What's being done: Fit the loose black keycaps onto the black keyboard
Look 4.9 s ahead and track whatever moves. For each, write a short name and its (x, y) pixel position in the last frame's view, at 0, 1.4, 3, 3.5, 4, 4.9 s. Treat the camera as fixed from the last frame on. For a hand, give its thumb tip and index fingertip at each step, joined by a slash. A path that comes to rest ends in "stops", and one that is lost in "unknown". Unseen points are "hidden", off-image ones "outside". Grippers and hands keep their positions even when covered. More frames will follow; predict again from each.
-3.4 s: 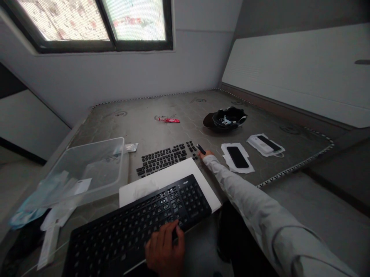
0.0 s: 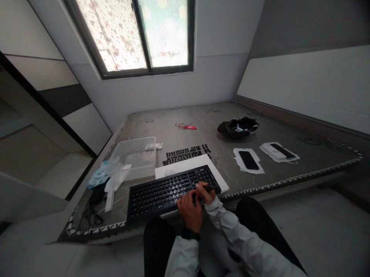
black pry tool: (206, 189) (212, 186) (218, 150) (215, 151) (217, 149) (214, 157)
small black keycap: hidden (203, 187) (214, 156) stops
left hand: (195, 196)/(197, 193) (194, 195)/(194, 191) (196, 194)/(200, 195) (196, 194)/(200, 196) (196, 194)/(200, 195) (197, 182)/(196, 176)
right hand: (196, 185)/(200, 196) (203, 183)/(205, 190) (215, 156)/(216, 156) (213, 156)/(214, 156) (215, 153)/(216, 154) (209, 153)/(207, 161)

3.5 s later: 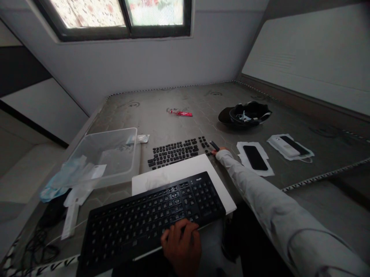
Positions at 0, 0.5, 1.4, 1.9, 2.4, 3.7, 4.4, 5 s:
black pry tool: (214, 146) (218, 145) (220, 170) (208, 175) (198, 176) (206, 192) (212, 187) (211, 187)
left hand: (189, 225)/(196, 227) (190, 227)/(196, 227) (191, 209)/(191, 198) (200, 202)/(194, 190) (195, 203)/(191, 194) (191, 202)/(193, 199) (189, 199)/(187, 194) (184, 200)/(188, 202)
right hand: (212, 153)/(213, 153) (216, 150)/(216, 152) (213, 166)/(208, 174) (202, 171)/(201, 177) (190, 179)/(192, 184) (194, 190)/(196, 197) (211, 178)/(202, 186) (207, 178)/(199, 188)

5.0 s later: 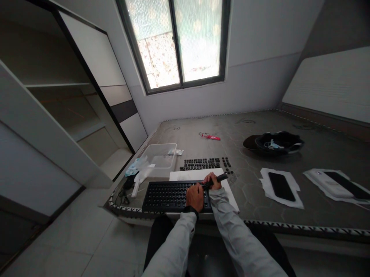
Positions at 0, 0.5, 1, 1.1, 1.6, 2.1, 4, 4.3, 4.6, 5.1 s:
black pry tool: (216, 180) (220, 179) (220, 177) (219, 176) (212, 175) (212, 177) (237, 154) (238, 153) (238, 153) (231, 168)
small black keycap: hidden hidden hidden hidden (201, 186) (202, 184) (231, 156) stops
left hand: (199, 186)/(202, 191) (202, 186)/(204, 189) (202, 187)/(205, 184) stops
right hand: (213, 173)/(209, 181) (221, 171)/(215, 178) (219, 167)/(216, 176) (217, 165)/(216, 174) (204, 182)/(205, 182) (205, 184)/(206, 182) (234, 158)/(235, 158) (235, 157)/(237, 158) (234, 153)/(234, 156) (223, 163)/(224, 170)

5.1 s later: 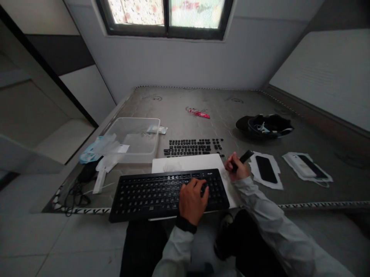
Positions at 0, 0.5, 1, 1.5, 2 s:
black pry tool: (242, 160) (224, 174) (211, 173) (216, 182) (222, 173)
left hand: (207, 188)/(207, 182) (207, 190)/(206, 184) (204, 192)/(203, 187) (201, 193)/(204, 189) (202, 189)/(206, 185)
right hand: (233, 153)/(229, 161) (219, 164)/(217, 176) (203, 166)/(205, 177) (204, 173)/(205, 185) (213, 165)/(214, 176)

